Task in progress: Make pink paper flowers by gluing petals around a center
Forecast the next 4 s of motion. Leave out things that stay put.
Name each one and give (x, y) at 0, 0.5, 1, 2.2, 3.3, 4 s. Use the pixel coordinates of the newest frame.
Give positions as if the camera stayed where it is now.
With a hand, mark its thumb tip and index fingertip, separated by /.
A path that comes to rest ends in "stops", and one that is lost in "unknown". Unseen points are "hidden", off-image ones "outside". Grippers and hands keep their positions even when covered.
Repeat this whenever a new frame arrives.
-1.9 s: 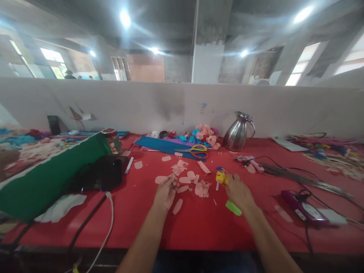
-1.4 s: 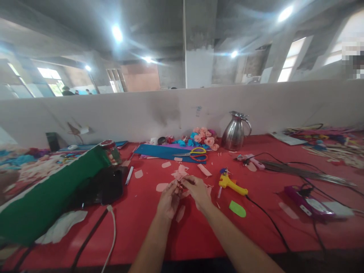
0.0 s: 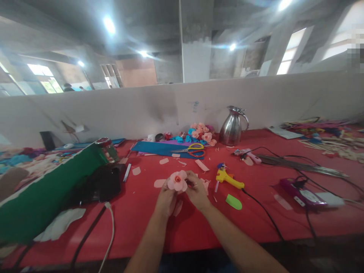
pink paper flower: (177, 180) (176, 180) (178, 176) (182, 172) stops
right hand: (180, 183)/(177, 180) (187, 181)/(182, 175) (183, 179)/(182, 176) (183, 177)/(182, 177) (181, 180)/(183, 183) (181, 178)/(182, 183)

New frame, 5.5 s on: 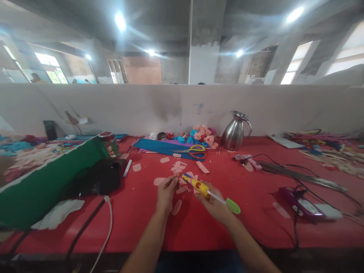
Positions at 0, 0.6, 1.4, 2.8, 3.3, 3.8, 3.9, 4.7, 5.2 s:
yellow hot glue gun: (197, 184) (195, 184) (196, 185) (228, 180) stops
right hand: (197, 193)/(195, 184) (193, 191)/(190, 187) (194, 191)/(191, 186) (201, 178)/(196, 176) (184, 177)/(182, 175) (185, 178)/(183, 178) (185, 178)/(183, 178) (185, 178)/(183, 180) (185, 179)/(183, 181)

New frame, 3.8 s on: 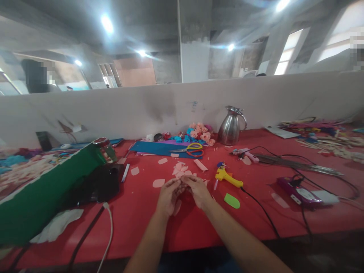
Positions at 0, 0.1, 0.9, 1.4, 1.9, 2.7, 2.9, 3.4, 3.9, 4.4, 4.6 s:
left hand: (182, 181)/(180, 180) (182, 181)/(180, 180) (180, 179)/(179, 180) (180, 179)/(178, 181) (180, 179)/(178, 180) (180, 180)/(179, 178) (184, 184)/(182, 177) (181, 181)/(179, 180) (178, 182)/(178, 181) (173, 181)/(174, 180) (180, 184)/(180, 179)

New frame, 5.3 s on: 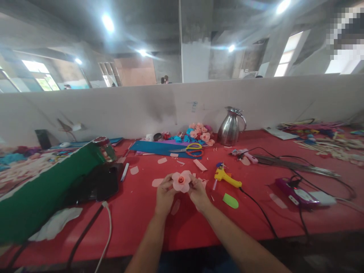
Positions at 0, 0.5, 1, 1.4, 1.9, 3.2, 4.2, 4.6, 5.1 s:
pink paper flower: (181, 181) (168, 172) (175, 178) (179, 179) (179, 180) (181, 180) (172, 176) (162, 174) (136, 176)
left hand: (181, 185)/(182, 180) (173, 178)/(172, 178) (178, 183)/(178, 176) (180, 184)/(182, 181) (181, 184)/(182, 180) (180, 186)/(182, 179) (176, 181)/(175, 177) (170, 178)/(167, 177) (144, 179)/(143, 178)
right hand: (181, 184)/(178, 180) (180, 181)/(180, 180) (180, 184)/(181, 180) (182, 184)/(181, 181) (185, 184)/(181, 182) (190, 176)/(187, 178) (193, 172)/(187, 176) (186, 177)/(181, 183) (194, 175)/(190, 177)

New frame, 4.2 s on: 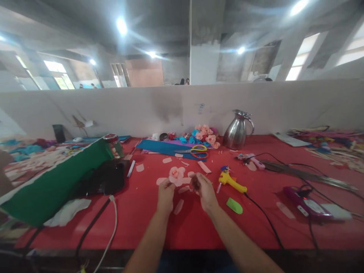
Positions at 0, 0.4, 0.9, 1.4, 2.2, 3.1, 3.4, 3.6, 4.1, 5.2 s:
pink paper flower: (177, 175) (167, 172) (142, 172) (147, 171) (157, 169) (174, 172) (176, 172) (174, 171) (173, 169) (165, 178)
pink paper petal: hidden hidden hidden hidden (192, 177) (184, 175) stops
left hand: (180, 180)/(179, 176) (175, 177)/(172, 176) (150, 176)/(149, 175) (154, 176)/(153, 177) (163, 174)/(161, 175) (178, 177)/(178, 175) (179, 178)/(178, 175) (177, 177)/(175, 175) (178, 176)/(176, 174) (181, 179)/(180, 177)
right hand: (198, 173)/(192, 176) (191, 178)/(186, 183) (199, 176)/(194, 178) (184, 198)/(179, 199) (191, 177)/(188, 178) (184, 178)/(185, 174) (186, 176)/(183, 178) (187, 176)/(184, 179) (186, 176)/(187, 178) (184, 178)/(184, 180)

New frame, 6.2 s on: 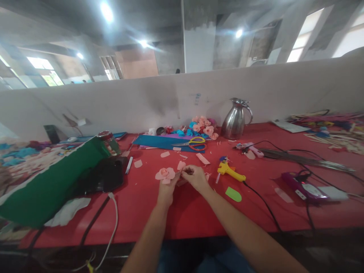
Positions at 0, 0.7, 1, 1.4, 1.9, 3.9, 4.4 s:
yellow hot glue gun: (228, 170) (228, 170) (228, 170) (228, 170) (226, 169) (209, 195) (209, 195)
pink paper flower: hidden hidden hidden (160, 175) (169, 178) hidden hidden
pink paper petal: (180, 167) (180, 168) (180, 168) (181, 168) (189, 188) hidden hidden
right hand: (183, 173)/(182, 174) (185, 173)/(184, 175) (187, 172)/(185, 172) (185, 171)/(185, 174) (231, 175)/(230, 167) (207, 205)/(214, 209) (208, 203)/(213, 207)

